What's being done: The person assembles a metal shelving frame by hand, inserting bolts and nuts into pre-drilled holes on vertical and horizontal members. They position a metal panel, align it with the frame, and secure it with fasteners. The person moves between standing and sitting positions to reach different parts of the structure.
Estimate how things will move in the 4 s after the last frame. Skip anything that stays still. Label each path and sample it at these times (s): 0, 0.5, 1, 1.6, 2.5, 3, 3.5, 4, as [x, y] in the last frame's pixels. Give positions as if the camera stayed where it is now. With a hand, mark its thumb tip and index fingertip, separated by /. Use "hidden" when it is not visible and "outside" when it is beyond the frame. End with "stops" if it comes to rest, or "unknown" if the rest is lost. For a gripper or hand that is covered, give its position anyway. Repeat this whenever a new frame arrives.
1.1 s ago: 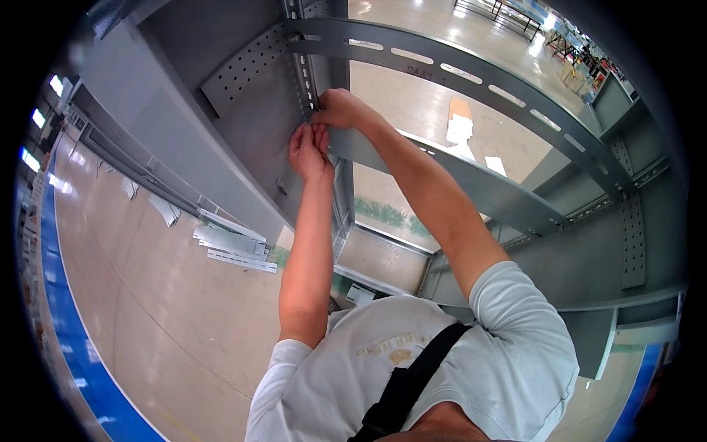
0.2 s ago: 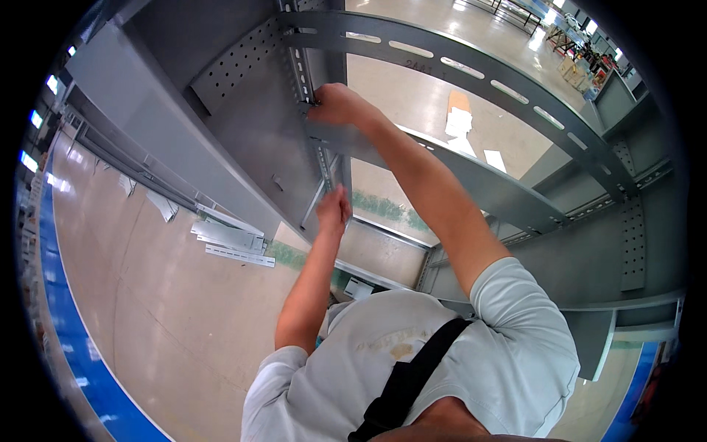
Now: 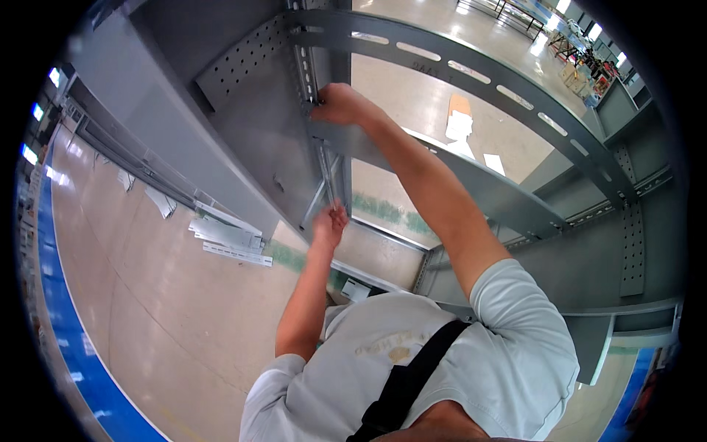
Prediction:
left hand: [331, 200]/[338, 200] [312, 125]/[311, 124] [311, 116]/[311, 115] [311, 119]/[313, 116] [313, 131]/[309, 118] [311, 114]/[312, 123] [312, 116]/[320, 125] [327, 148]/[322, 139]
right hand: [314, 115]/[323, 108] [302, 109]/[325, 111] [301, 104]/[322, 112] [300, 104]/[322, 111] [300, 103]/[327, 115] stops

